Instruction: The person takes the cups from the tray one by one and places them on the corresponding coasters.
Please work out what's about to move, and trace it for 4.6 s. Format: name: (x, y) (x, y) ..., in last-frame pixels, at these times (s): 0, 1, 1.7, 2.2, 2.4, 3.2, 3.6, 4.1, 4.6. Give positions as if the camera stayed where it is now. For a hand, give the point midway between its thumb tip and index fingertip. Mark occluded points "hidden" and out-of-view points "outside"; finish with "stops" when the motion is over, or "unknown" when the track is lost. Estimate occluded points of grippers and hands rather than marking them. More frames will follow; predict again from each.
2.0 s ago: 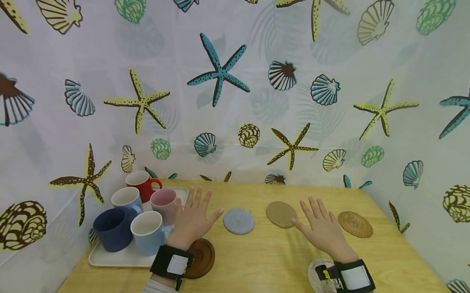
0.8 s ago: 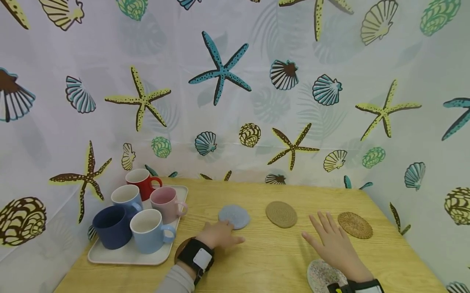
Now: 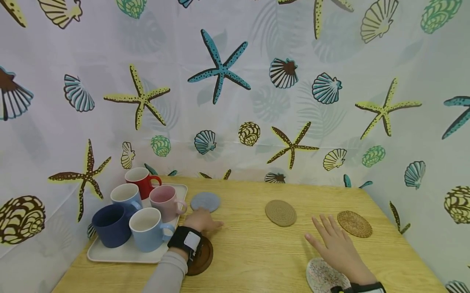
plain tan round coaster: (281, 212) (277, 211) (251, 204) (242, 202) stops
dark brown wooden coaster: (197, 256) (197, 254) (195, 253) (194, 253) (199, 253) (240, 244) (241, 243) (258, 238) (278, 220)
left hand: (218, 215) (217, 241) (204, 253) (199, 260) (204, 261) (241, 253) (228, 250) (207, 252) (203, 256)
right hand: (306, 222) (270, 219) (246, 215) (239, 215) (243, 216) (256, 233) (242, 251) (255, 252) (272, 230)

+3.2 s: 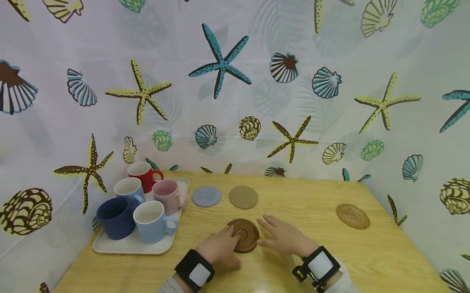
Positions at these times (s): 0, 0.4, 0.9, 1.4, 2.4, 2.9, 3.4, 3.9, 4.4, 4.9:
dark brown wooden coaster: (242, 235) (243, 234) (258, 230) (278, 213) (279, 202) stops
woven rattan coaster: (352, 216) (352, 216) (352, 216) (352, 216) (352, 216) (350, 216) (319, 207) stops
white speckled coaster: (325, 264) (325, 264) (325, 264) (325, 264) (325, 264) (325, 264) (325, 264) (325, 264) (333, 266) (343, 259)
left hand: (242, 245) (230, 242) (209, 244) (206, 248) (208, 249) (206, 251) (202, 253) stops
right hand: (257, 226) (243, 243) (256, 243) (272, 223) (312, 205) (330, 211) (303, 208) (308, 220) (321, 265) (330, 260)

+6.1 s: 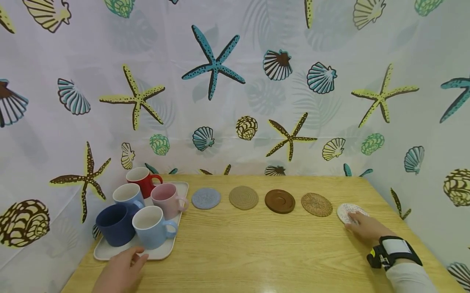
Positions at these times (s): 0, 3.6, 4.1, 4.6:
white tray: (142, 225) hidden (173, 263) (193, 266)
wide light blue mug: (150, 227) hidden (141, 284) (159, 282)
navy blue mug: (116, 225) hidden (134, 244) (156, 240)
slim light blue mug: (128, 198) hidden (169, 227) (191, 229)
red mug: (140, 181) hidden (198, 216) (220, 219)
pink mug: (165, 200) hidden (186, 266) (204, 270)
right hand: (342, 216) (236, 216) (229, 234) (245, 242)

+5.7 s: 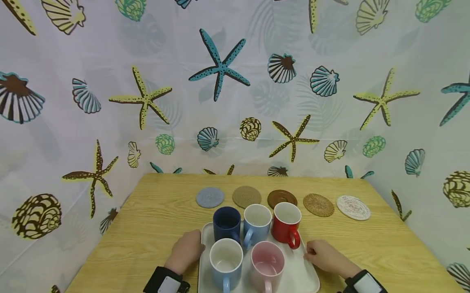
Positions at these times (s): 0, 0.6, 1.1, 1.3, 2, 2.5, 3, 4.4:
white tray: (257, 264) (277, 264) stops
wide light blue mug: (226, 263) (246, 263) (247, 259) (247, 259) (243, 261) (235, 258) (211, 199) (209, 188)
navy blue mug: (227, 223) (247, 224) stops
slim light blue mug: (257, 224) (278, 226) stops
red mug: (286, 222) (308, 227) stops
pink mug: (267, 266) (287, 270) stops
left hand: (205, 239) (223, 238) (225, 234) (231, 249) (236, 277) (218, 255) (198, 205) (220, 209)
right hand: (304, 251) (326, 259) stops

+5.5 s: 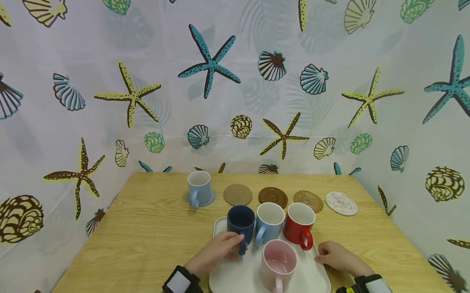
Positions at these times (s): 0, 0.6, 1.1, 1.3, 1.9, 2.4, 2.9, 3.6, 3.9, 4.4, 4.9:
navy blue mug: (241, 225) (239, 228) (238, 195) (239, 187) stops
slim light blue mug: (269, 221) (269, 221) (269, 221) (269, 221) (269, 221) (269, 221) (270, 222) (270, 220) (268, 211) (268, 188) (273, 186)
left hand: (245, 236) (234, 231) (236, 201) (238, 192) (241, 189) (240, 201) (264, 229) (265, 226) (266, 216) (273, 195) (279, 190)

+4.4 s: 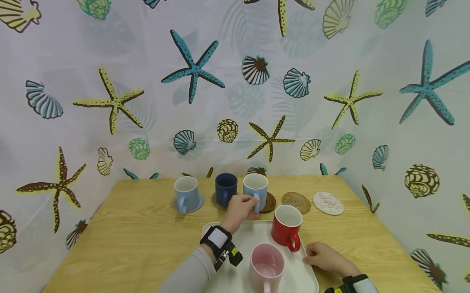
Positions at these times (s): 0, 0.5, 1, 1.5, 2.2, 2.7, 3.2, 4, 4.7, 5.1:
red mug: (286, 225) (286, 225) (286, 225) (286, 225) (286, 225) (286, 225) (286, 224) (297, 203) (298, 193) (299, 193)
left hand: (260, 198) (266, 192) (268, 196) (257, 199) (208, 241) (206, 246) stops
right hand: (304, 255) (305, 255) (305, 255) (304, 255) (305, 255) (303, 236) (288, 232) (300, 209) (299, 195) (304, 196)

